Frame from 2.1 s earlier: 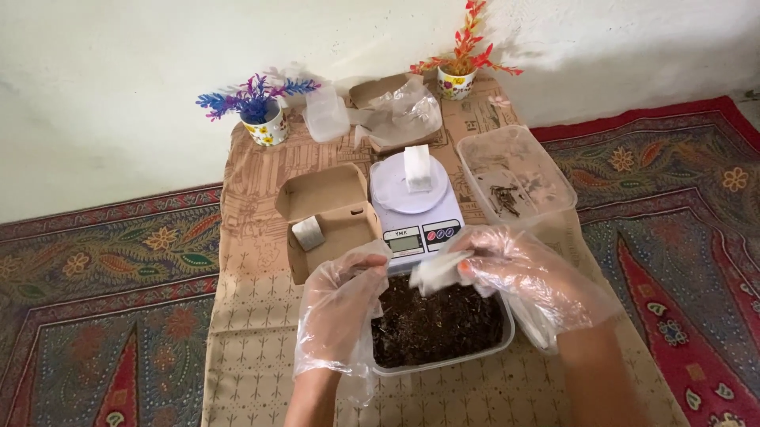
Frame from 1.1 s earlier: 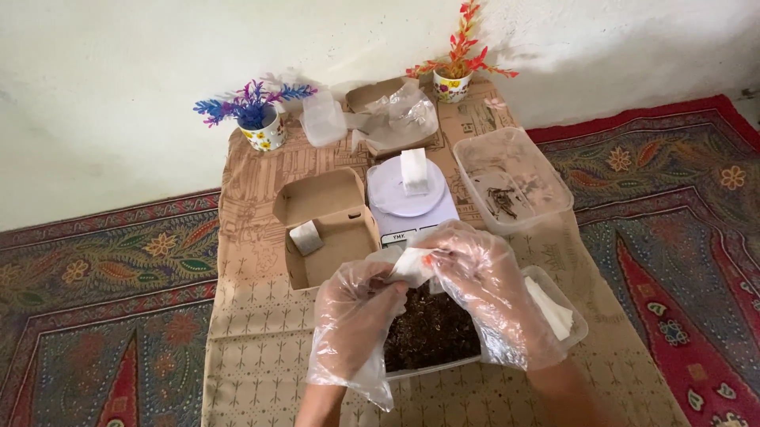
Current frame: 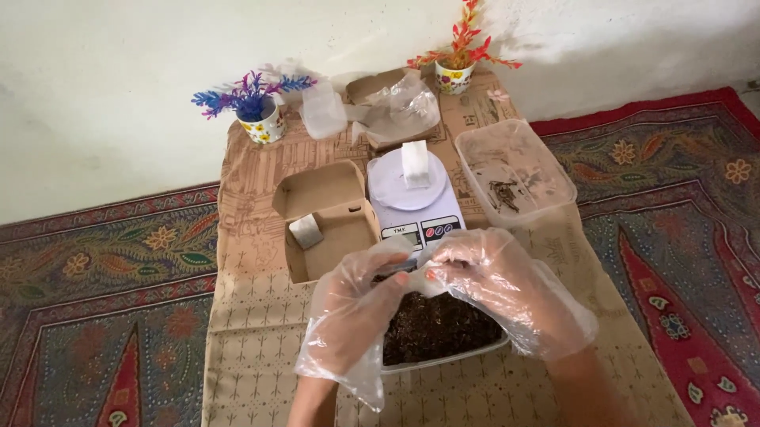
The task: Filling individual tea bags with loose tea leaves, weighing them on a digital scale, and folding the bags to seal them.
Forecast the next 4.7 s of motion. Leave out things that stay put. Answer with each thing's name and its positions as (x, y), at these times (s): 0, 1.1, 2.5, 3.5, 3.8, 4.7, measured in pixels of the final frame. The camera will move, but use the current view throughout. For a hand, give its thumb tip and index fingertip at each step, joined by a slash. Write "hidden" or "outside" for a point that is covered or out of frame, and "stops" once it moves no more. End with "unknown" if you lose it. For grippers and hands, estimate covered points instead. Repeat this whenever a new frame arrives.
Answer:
filled white tea bag: (425, 278) (408, 258) (407, 290) (404, 288) (398, 261) (414, 255)
left hand: (414, 281)/(409, 258) (404, 268)/(411, 257) (370, 258)/(362, 257) (376, 255)/(391, 254) (388, 262)/(407, 254) (423, 282)/(425, 272)
right hand: (419, 275)/(414, 281) (413, 298)/(402, 284) (433, 301)/(443, 302) (472, 264)/(454, 254) (423, 281)/(419, 268) (427, 273)/(422, 246)

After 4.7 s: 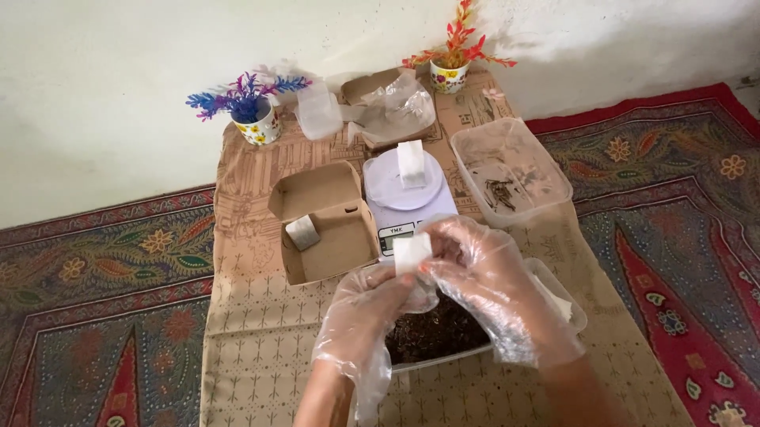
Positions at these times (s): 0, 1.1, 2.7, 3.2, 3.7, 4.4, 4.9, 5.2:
filled white tea bag: (412, 255) (379, 174) (386, 181) stops
filled white tea bag: (411, 164) hidden (423, 213) (420, 214) (404, 199) (410, 222) (420, 234) (424, 234)
left hand: (421, 282)/(423, 272) (418, 317)/(415, 323) (435, 247)/(444, 251) (421, 249)/(422, 252) (400, 228)/(400, 250) (414, 226)/(418, 233) (418, 232)/(412, 242) (424, 240)/(425, 235)
right hand: (425, 273)/(420, 246) (384, 166)/(390, 162) (445, 223)/(445, 185) (434, 238)/(444, 198) (424, 256)/(408, 246) (430, 224)/(450, 231) (426, 235)/(434, 226) (431, 236)/(433, 216)

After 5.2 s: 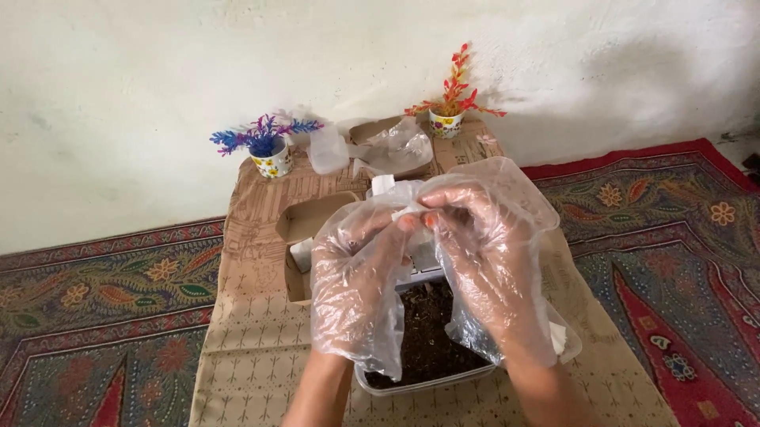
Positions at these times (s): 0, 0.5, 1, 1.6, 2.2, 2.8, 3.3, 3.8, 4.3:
filled white tea bag: (416, 223) (417, 225) (425, 232) (421, 232) (428, 245) (424, 244) (424, 247) (427, 242) (429, 249)
left hand: (414, 217)/(415, 214) (408, 214)/(403, 209) (421, 237)/(421, 215) (409, 221)/(411, 220) (413, 260)/(411, 227) (421, 254)/(411, 231) (418, 239)/(416, 228) (438, 255)/(439, 230) (416, 280)/(404, 309)
right hand: (421, 220)/(423, 204) (427, 223)/(422, 213) (435, 224)/(424, 215) (433, 230)/(432, 232) (432, 235)/(429, 230) (435, 223)/(429, 226) (440, 228)/(428, 232) (421, 237)/(433, 234) (434, 238)/(429, 238)

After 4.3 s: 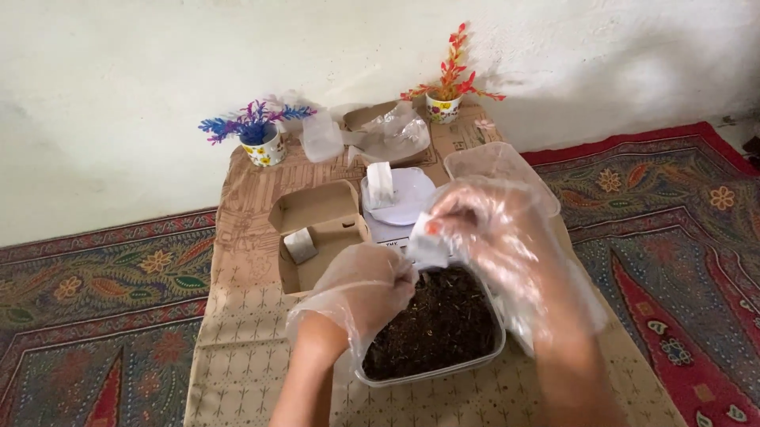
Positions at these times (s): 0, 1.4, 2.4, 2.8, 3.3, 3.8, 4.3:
filled white tea bag: (427, 243) hidden hidden hidden (327, 245) stops
left hand: (414, 275)/(401, 305) (254, 202)/(268, 203) (304, 216)/(315, 210) (378, 243)/(368, 258) (515, 307)/(498, 294) (541, 340)/(519, 343) (535, 336)/(526, 340)
right hand: (433, 232)/(428, 232) (303, 215)/(308, 222) (367, 260)/(369, 283) (445, 277)/(415, 276) (523, 257)/(497, 228) (529, 248)/(508, 215) (520, 241)/(506, 219)

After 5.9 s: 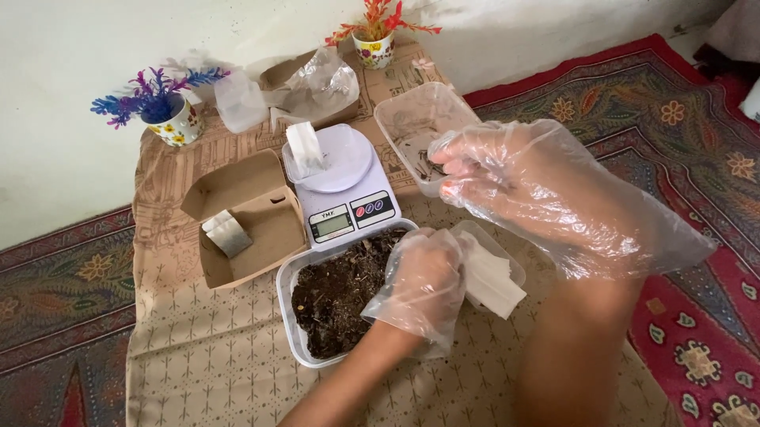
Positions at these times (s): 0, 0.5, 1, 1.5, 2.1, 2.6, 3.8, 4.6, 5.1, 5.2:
empty white tea bag: (487, 278) (486, 277) (479, 259) (427, 213) (337, 217) (272, 239) (278, 212) (301, 212) (272, 193) (273, 193)
left hand: (442, 271)/(462, 250) (460, 271)/(458, 272) (441, 240)/(456, 245) (385, 213)/(394, 197) (314, 207)/(307, 172) (279, 212)/(272, 179) (248, 189)/(249, 158) (264, 210)/(254, 216) (265, 194)/(254, 222) (262, 201)/(239, 217)
right hand: (444, 192)/(431, 160) (442, 189)/(430, 159) (454, 210)/(449, 202) (451, 210)/(436, 207) (404, 234)/(398, 243) (330, 260)/(317, 251) (320, 254)/(328, 258) (327, 180)/(301, 176) (308, 212)/(305, 161) (313, 217)/(304, 163)

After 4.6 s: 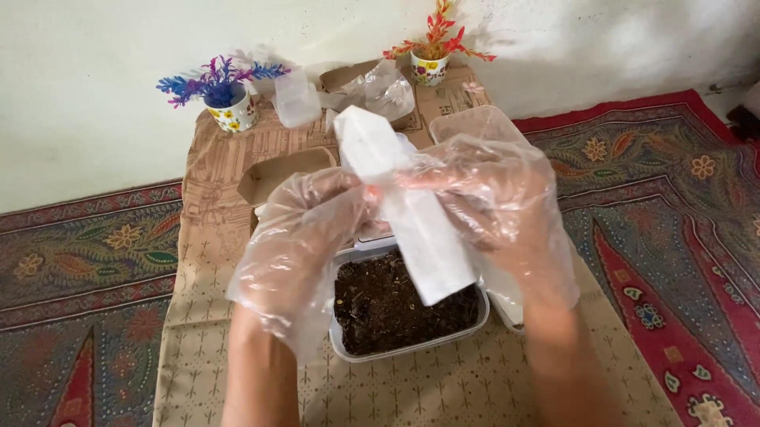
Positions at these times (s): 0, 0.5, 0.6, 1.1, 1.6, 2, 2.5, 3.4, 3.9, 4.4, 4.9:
empty white tea bag: (403, 204) (385, 183) (388, 183) (388, 154) (408, 148) (385, 160) (391, 158) (412, 205) (388, 220) (402, 214) (393, 214)
left hand: (368, 198)/(362, 202) (380, 183)/(369, 206) (378, 188)/(357, 199) (385, 186)/(385, 199) (360, 170)/(348, 149) (370, 189)/(351, 137) (364, 172)/(350, 140) (402, 198)/(391, 182) (368, 183)/(364, 207) (386, 195)/(382, 218) (381, 194)/(395, 197)
right hand: (423, 179)/(413, 171) (408, 205)/(419, 158) (412, 211)/(423, 159) (412, 203)/(404, 176) (408, 189)/(405, 162) (396, 191)/(394, 190) (400, 185)/(408, 193) (418, 168)/(435, 159) (398, 192)/(414, 188) (418, 175)/(405, 160) (395, 189)/(394, 170)

